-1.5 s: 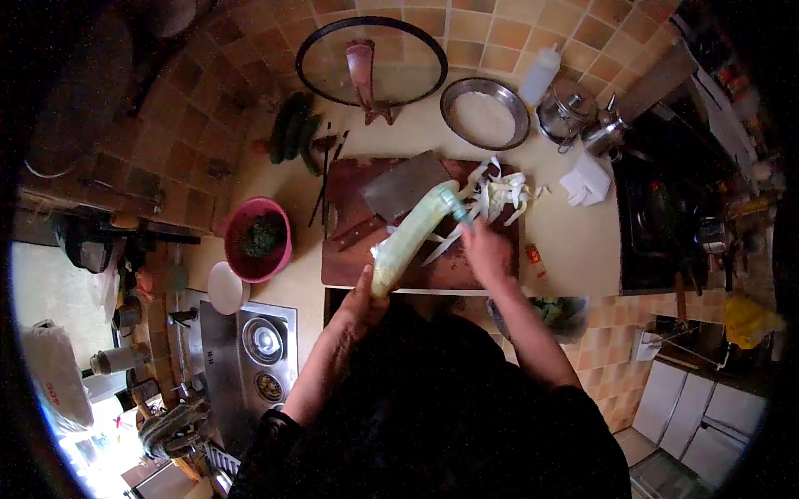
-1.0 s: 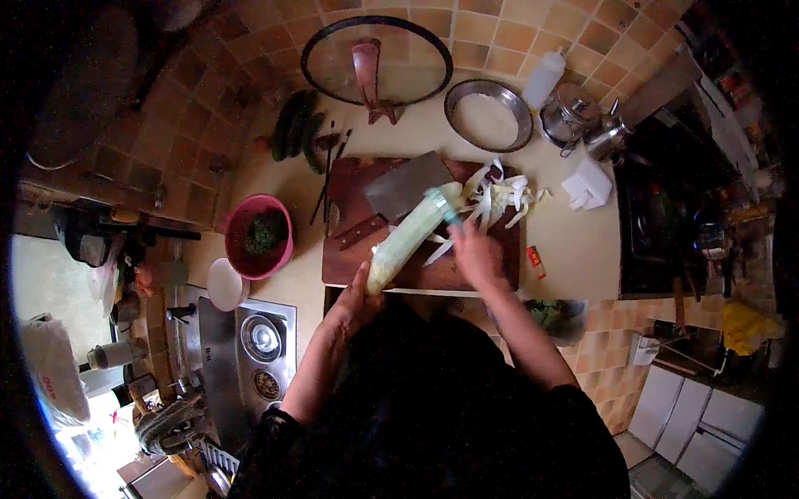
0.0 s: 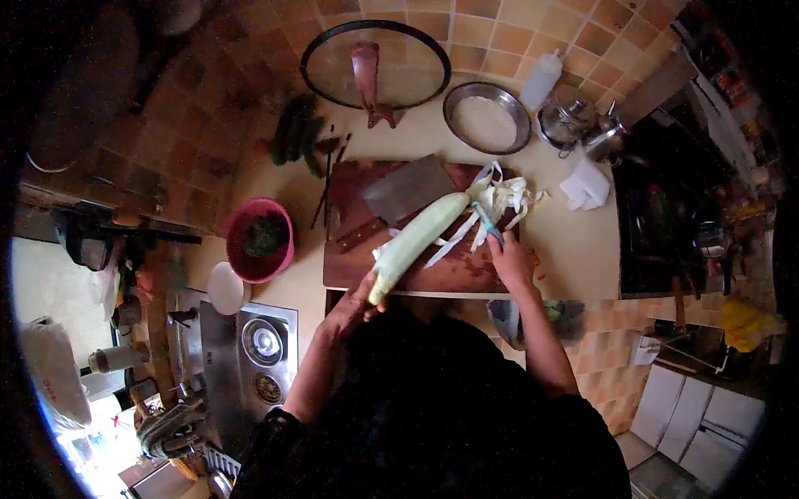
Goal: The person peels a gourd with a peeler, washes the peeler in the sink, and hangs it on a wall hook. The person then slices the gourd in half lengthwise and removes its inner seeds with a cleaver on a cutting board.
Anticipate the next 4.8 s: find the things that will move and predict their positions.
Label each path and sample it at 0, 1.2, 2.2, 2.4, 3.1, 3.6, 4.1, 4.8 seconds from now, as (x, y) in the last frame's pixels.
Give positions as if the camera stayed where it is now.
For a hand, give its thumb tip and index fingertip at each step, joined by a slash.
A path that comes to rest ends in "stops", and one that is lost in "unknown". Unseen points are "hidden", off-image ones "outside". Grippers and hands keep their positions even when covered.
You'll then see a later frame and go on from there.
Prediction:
long pale green gourd: (416, 240) (478, 264) (433, 277) (434, 274) (428, 273) (426, 274) (424, 276) (418, 278)
teal vegetable peeler: (488, 225) (569, 258) (468, 267) (519, 245) (480, 250) (505, 242) (506, 240) (454, 260)
left hand: (372, 274)/(386, 293) (462, 270)/(477, 248) (429, 295)/(413, 266) (430, 295)/(411, 263) (431, 297)/(417, 273) (440, 280)/(432, 276) (431, 265)/(431, 273) (413, 259)/(430, 274)
right hand: (491, 234)/(502, 238) (555, 275)/(548, 282) (478, 285)/(489, 288) (520, 258)/(528, 263) (483, 266)/(494, 271) (503, 257)/(511, 267) (503, 254)/(512, 262) (460, 277)/(471, 282)

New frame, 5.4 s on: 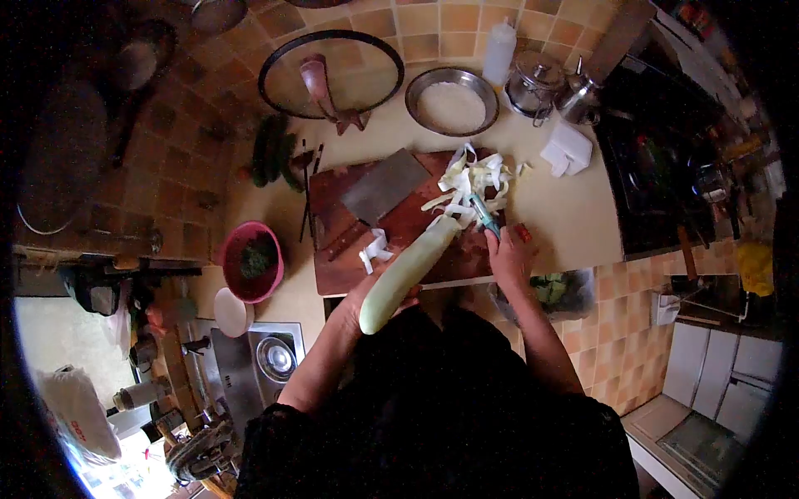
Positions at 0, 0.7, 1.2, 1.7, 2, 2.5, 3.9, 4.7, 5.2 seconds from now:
long pale green gourd: (404, 269) (408, 273) (414, 271) (406, 272) (409, 277) (411, 243) (330, 200) stops
teal vegetable peeler: (486, 217) (451, 243) (495, 211) (450, 244) (495, 205) (495, 216) (490, 220) (440, 227) (506, 178)
pile of gourd peels: (473, 182) (473, 182) (473, 182) (473, 182) (473, 182) (473, 182) (473, 182) (463, 210) (465, 225)
left hand: (391, 259)/(413, 269) (390, 269)/(419, 278) (391, 273)/(429, 278) (390, 275)/(433, 281) (383, 275)/(424, 284) (368, 281)/(359, 243) (337, 221)/(313, 199) (364, 245)/(353, 218) (423, 251)/(418, 231)
right hand: (488, 230)/(500, 237) (458, 260)/(472, 260) (495, 224)/(507, 229) (459, 262)/(473, 260) (493, 222)/(506, 224) (496, 239)/(499, 241) (500, 233)/(508, 228) (457, 237)/(454, 221) (517, 197)/(516, 178)

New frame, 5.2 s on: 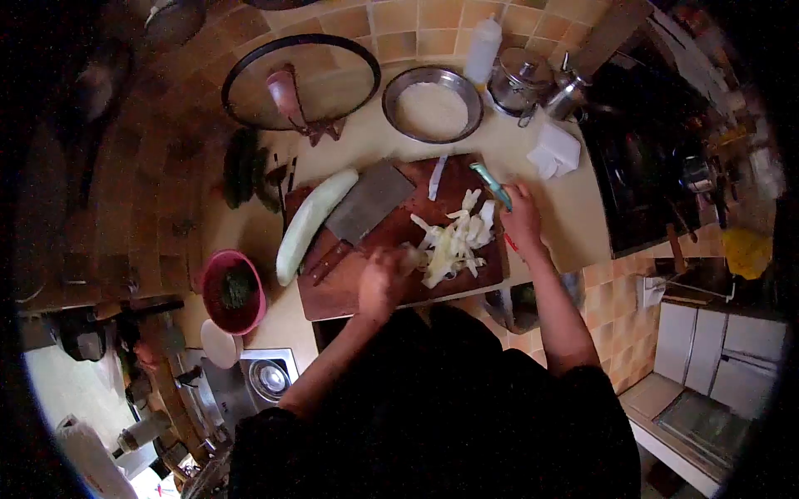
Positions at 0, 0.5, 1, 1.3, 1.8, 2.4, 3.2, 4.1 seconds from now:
teal vegetable peeler: (493, 186) (499, 220) (469, 220) (547, 274) (566, 306) (566, 285) (519, 242) (558, 292)
pile of gourd peels: (454, 241) (465, 225) (465, 214) (541, 255) (565, 294) stops
strip of gourd peel: (411, 265) (411, 265) (411, 265) (411, 265) (411, 265) (411, 265) (440, 232) (443, 241)
left hand: (412, 271)/(406, 250) (446, 230)/(434, 174) (471, 230)/(474, 213) (540, 275)/(544, 250) (541, 300)/(553, 278) (444, 285)/(418, 249) (432, 211)/(428, 191) (441, 226)/(437, 218)
right hand: (505, 204)/(504, 185) (484, 246)/(504, 223) (454, 239)/(480, 217) (527, 276)/(552, 266) (551, 310)/(555, 309) (559, 292)/(573, 284) (519, 248)/(532, 239) (552, 299)/(563, 293)

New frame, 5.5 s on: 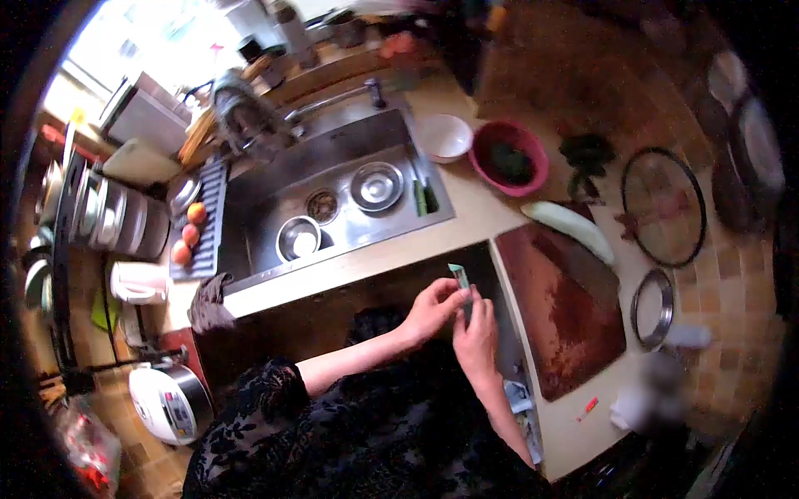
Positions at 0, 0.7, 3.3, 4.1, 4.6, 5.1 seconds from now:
teal vegetable peeler: (463, 287) (290, 223) hidden hidden hidden hidden
left hand: (465, 292)/(465, 287) (280, 198)/(295, 199) (285, 212)/(280, 202) unknown
right hand: (461, 309)/(474, 287) (320, 153)/(322, 133) (758, 285)/(751, 276) unknown

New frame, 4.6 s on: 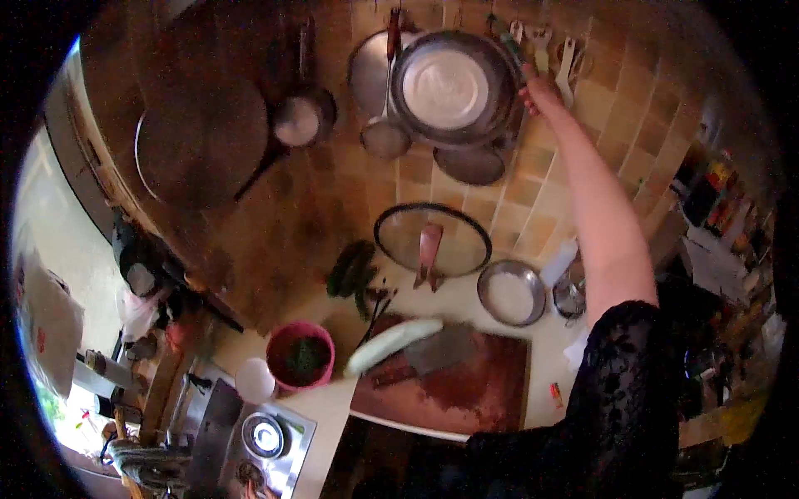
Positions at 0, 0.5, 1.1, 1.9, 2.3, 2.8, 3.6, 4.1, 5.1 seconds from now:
left hand: (261, 482)/(250, 480) (263, 458)/(248, 448) (363, 423)/(352, 398) (577, 494)/(596, 478) (600, 470)/(612, 454) (612, 440)/(619, 425) (612, 443)/(618, 429) (616, 465)/(618, 453) outside
right hand: (521, 63)/(521, 79) (530, 316)/(531, 315) outside outside (638, 483)/(634, 476) (675, 435)/(663, 431) (651, 443)/(648, 436) (664, 437)/(650, 437) outside

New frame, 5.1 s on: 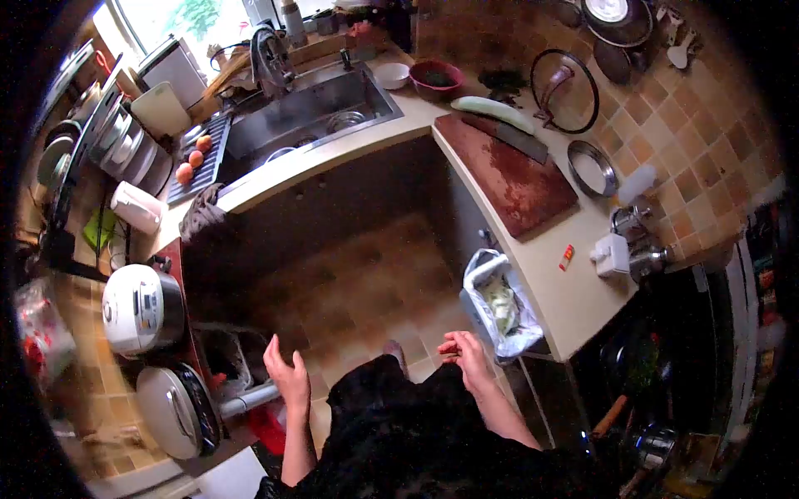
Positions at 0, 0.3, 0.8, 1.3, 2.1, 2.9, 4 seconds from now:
long pale green gourd: (496, 110) (496, 110) (496, 110) (496, 110) (497, 113) (488, 138) (491, 130)
wooden-handled cleaver: (518, 141) (518, 141) (518, 141) (518, 154) (514, 192) (511, 142) (500, 126)
left hand: (297, 354)/(276, 335) (290, 308)/(275, 290) (320, 189)/(313, 171) (435, 105)/(440, 87) (489, 113)/(500, 109) (474, 138)/(483, 135) (484, 134)/(488, 132)
right hand: (459, 334)/(448, 337) (467, 276)/(462, 277) (488, 130)/(494, 131) (494, 151)/(498, 157) (513, 197)/(501, 205) (513, 146)/(515, 158) (503, 127)/(507, 137)

